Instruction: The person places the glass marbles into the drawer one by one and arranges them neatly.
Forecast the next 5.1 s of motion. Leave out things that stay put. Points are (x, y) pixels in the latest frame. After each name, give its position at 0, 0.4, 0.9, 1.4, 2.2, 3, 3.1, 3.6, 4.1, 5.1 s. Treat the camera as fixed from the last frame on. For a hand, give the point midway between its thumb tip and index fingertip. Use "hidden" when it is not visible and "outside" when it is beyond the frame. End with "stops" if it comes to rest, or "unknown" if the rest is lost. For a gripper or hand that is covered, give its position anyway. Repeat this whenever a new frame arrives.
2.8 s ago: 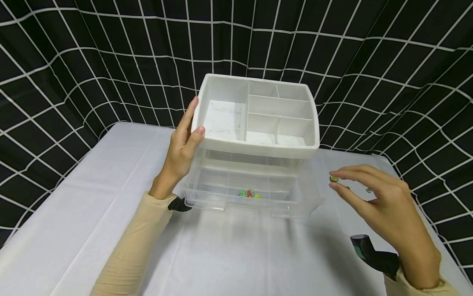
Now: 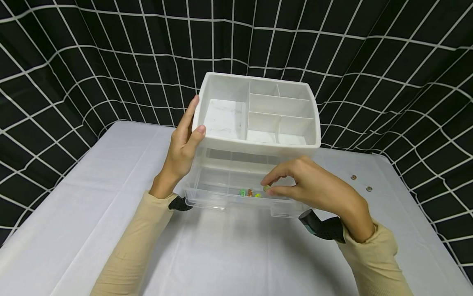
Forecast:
right hand: (271, 192) (270, 191) (282, 183) (302, 179) (327, 180) (341, 181) (341, 180) (344, 176) (345, 176) (348, 179)

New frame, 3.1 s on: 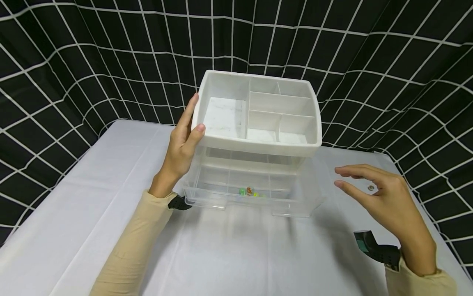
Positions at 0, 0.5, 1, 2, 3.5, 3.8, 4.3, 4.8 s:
right hand: (342, 179) (345, 175) (346, 175) (350, 178) (352, 188) (351, 188) (350, 192) (349, 193)

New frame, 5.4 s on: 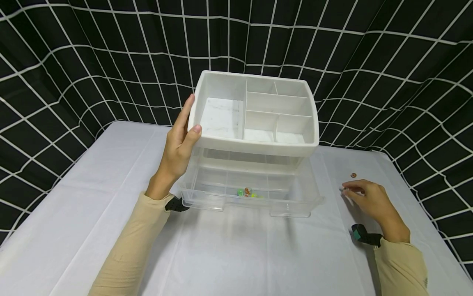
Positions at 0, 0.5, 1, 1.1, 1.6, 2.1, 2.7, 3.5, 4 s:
clear glass marble with white swirl: (344, 188) (345, 186) (344, 184) (344, 183) (343, 180) (341, 177) (340, 174) (338, 173) (335, 174)
right hand: (348, 189) (348, 186) (346, 185) (347, 184) (346, 181) (344, 178) (342, 175) (342, 174) (338, 176)

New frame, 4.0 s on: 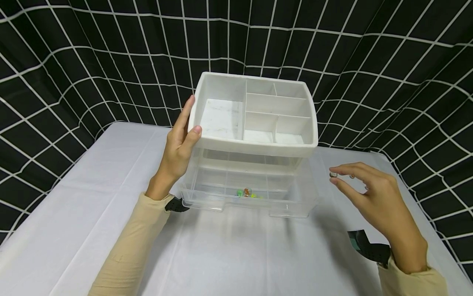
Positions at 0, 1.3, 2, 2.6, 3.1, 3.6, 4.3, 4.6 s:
clear glass marble with white swirl: (333, 174) (312, 172) (287, 177) (273, 184) (266, 188) (256, 194) stops
right hand: (337, 177) (316, 174) (292, 182) (277, 189) (270, 192) (270, 190) (300, 176) (312, 174)

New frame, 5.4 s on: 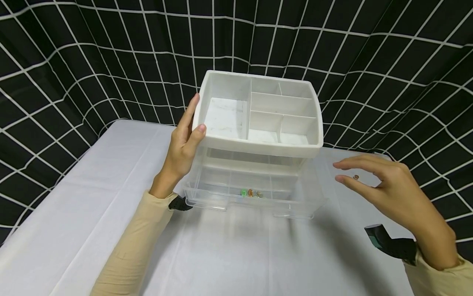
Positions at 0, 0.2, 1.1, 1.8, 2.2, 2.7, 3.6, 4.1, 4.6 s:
right hand: (342, 175) (346, 178) (357, 182) (365, 181) (371, 183) (372, 185) (374, 189) (374, 191) (372, 194)

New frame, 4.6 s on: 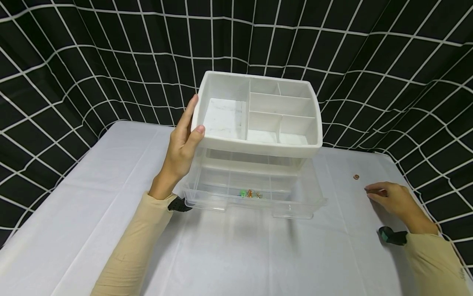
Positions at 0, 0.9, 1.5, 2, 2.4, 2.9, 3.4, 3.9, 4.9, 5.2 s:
glass marble with amber and white swirl: (368, 192) (368, 187) (366, 182) (364, 177) (363, 175) (361, 173) (358, 170) (353, 169) (331, 171) (322, 171)
right hand: (373, 193) (370, 189) (369, 183) (367, 178) (367, 176) (366, 174) (360, 172) (356, 171) (333, 173) (326, 174)

